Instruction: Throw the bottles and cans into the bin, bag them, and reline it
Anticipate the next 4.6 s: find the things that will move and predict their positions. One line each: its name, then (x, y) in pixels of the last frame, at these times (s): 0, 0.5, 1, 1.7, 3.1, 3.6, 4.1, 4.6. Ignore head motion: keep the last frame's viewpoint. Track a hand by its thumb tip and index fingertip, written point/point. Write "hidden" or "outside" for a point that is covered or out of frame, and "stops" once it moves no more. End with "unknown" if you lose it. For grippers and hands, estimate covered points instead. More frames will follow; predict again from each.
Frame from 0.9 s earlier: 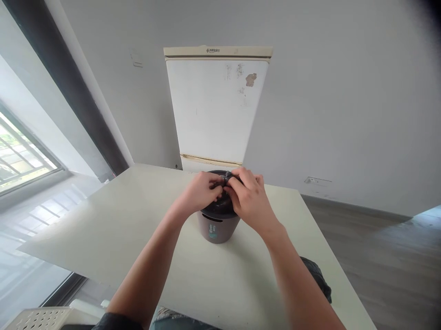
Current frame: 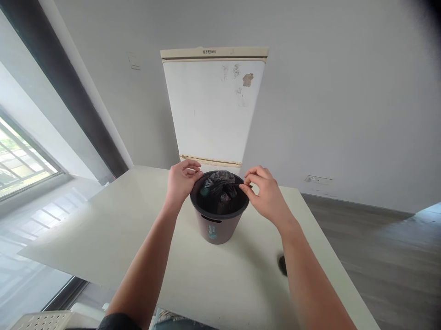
black trash bag filled with bottles and cans: (220, 193) (220, 193) (220, 200) (236, 156) (270, 194) (276, 201) stops
left hand: (204, 173)/(201, 168) (189, 176)/(190, 176) (227, 177)/(227, 176) (183, 196)/(184, 193) (191, 211)/(193, 215) stops
right hand: (243, 185)/(246, 191) (256, 192)/(261, 201) (215, 183)/(218, 189) (312, 67)/(276, 105) (316, 174)/(306, 183) (322, 190)/(318, 196) (317, 198)/(317, 204) (326, 218)/(337, 217)

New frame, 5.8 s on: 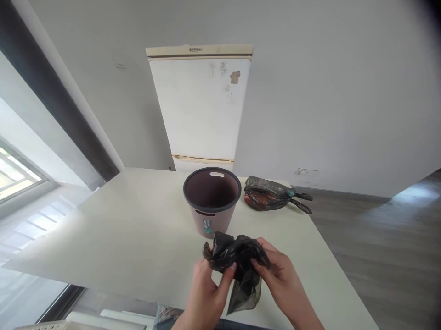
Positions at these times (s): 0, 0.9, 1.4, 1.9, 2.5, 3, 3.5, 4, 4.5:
empty black bin liner: (238, 264) (271, 277) (243, 287) (261, 258) (220, 256) (206, 271) (188, 289) (218, 282) (234, 279)
left hand: (231, 265)/(231, 255) (211, 270)/(209, 253) (211, 276)/(210, 286) (168, 260)/(180, 251) (200, 263)/(200, 254) unknown
right hand: (251, 258)/(247, 268) (284, 246)/(278, 240) (276, 251)/(273, 246) (307, 235)/(302, 231) (252, 250)/(254, 235) (253, 261)/(252, 248) (221, 272)/(217, 283) (237, 278)/(236, 273) (259, 251)/(255, 247)

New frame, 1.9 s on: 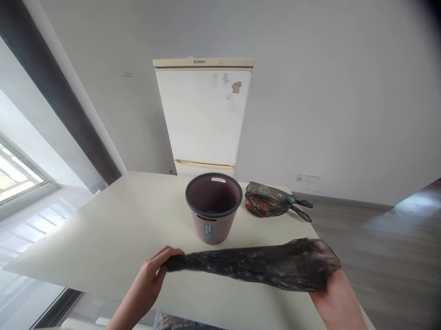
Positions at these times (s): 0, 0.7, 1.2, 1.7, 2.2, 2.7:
empty black bin liner: (262, 265) (222, 261) (208, 276) (191, 294) (220, 288) (236, 285)
left hand: (169, 265)/(181, 256) (201, 268)/(201, 260) unknown
right hand: (308, 242)/(303, 238) (253, 257)/(255, 241) (254, 269)/(253, 255) (222, 279)/(218, 290) (238, 284)/(236, 280) (259, 258)/(256, 254)

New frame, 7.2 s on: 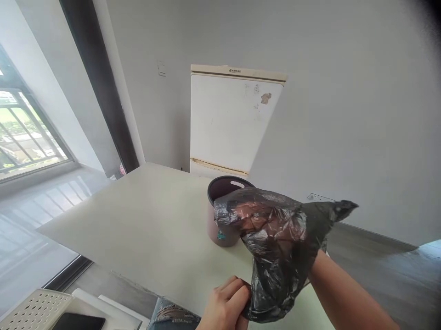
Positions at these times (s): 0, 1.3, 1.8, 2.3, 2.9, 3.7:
empty black bin liner: (277, 243) hidden (243, 219) (235, 214) (237, 210) (234, 213)
left hand: (242, 298)/(247, 313) (206, 272)/(199, 250) (232, 249)/(237, 221) (205, 204)/(204, 196) (203, 208)/(210, 200) (202, 230)/(208, 224)

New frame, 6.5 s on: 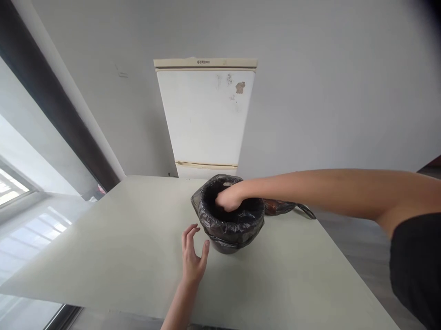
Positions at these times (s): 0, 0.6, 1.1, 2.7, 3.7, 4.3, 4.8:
black trash bag filled with bottles and cans: (277, 206) (277, 206) (277, 206) hidden (342, 260) outside outside
left hand: (205, 240)/(201, 230) (194, 211)/(195, 190) (201, 218)/(202, 207) (214, 240)/(211, 229) (208, 242)/(208, 229) (273, 266)/(273, 247) (261, 246)/(267, 241)

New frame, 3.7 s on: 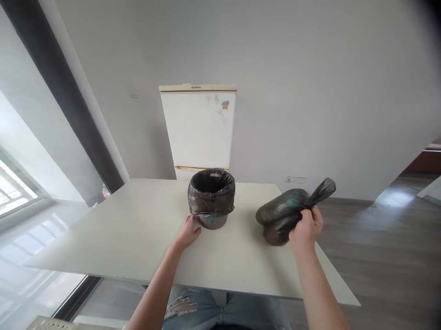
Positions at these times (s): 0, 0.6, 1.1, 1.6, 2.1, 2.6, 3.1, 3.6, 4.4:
black trash bag filled with bottles and cans: (283, 217) (253, 239) (241, 234) (239, 229) (241, 231) (246, 233) (242, 229) (247, 225) (239, 229)
left hand: (198, 226)/(198, 216) (235, 221)/(236, 210) (230, 213)/(234, 208) (216, 211)/(214, 214) (228, 224)/(228, 211) (231, 224)/(240, 215) (206, 216)/(211, 216) (210, 225)/(207, 224) (205, 223)/(205, 220)
right hand: (301, 209)/(301, 203) (266, 217)/(257, 213) (248, 210)/(243, 206) (256, 206)/(262, 194) (253, 212)/(255, 210) (253, 215)/(259, 215) (255, 222)/(252, 221) (274, 207)/(269, 211) (257, 219)/(266, 223)

